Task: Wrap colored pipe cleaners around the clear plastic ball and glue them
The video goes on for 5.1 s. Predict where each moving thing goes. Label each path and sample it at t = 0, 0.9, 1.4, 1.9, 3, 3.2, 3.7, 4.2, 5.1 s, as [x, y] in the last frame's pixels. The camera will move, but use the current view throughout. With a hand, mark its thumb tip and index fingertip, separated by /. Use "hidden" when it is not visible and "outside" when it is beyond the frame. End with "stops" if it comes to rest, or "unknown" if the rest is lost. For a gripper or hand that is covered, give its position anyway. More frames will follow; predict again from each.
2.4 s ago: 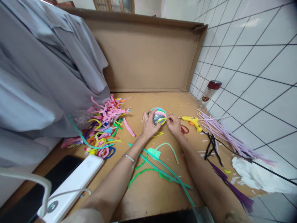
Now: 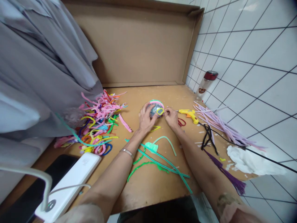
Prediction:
yellow pipe cleaner loop: [160, 111] [159, 111] [158, 111] [162, 105] [158, 111] [158, 111] [157, 111] [158, 112] [160, 113]

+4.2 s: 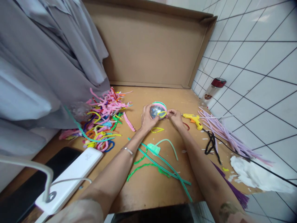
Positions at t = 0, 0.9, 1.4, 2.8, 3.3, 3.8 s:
yellow pipe cleaner loop: [162, 115] [164, 116] [163, 114] [161, 114] [158, 113] [154, 112]

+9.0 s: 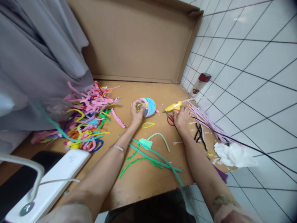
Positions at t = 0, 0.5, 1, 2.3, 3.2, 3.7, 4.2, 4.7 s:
yellow pipe cleaner loop: hidden hidden [141, 106] [143, 107] [147, 105] stops
yellow hot glue gun: [175, 108] [183, 104] [179, 110] [183, 112] stops
right hand: [176, 110]/[179, 108] [184, 108]/[189, 105] [178, 108]/[180, 104] [157, 104]/[153, 105] [154, 104]/[153, 106] [152, 104]/[152, 106] [150, 105]/[151, 106] [148, 107]/[149, 105]

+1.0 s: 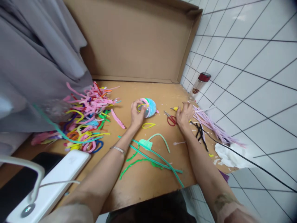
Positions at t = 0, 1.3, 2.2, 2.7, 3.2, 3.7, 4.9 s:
yellow pipe cleaner loop: [141, 107] [143, 107] [147, 105] stops
left hand: [145, 105]/[142, 105] [149, 106]/[148, 105] [147, 103]/[147, 103] [145, 102]/[146, 102] [145, 103]/[146, 103] [144, 102]/[146, 102] [140, 99]/[143, 100]
right hand: [178, 108]/[180, 104] [156, 105]/[153, 105] [154, 105]/[152, 106] [152, 104]/[151, 106] [150, 105]/[151, 107] [148, 107]/[149, 105] [147, 109]/[148, 101]

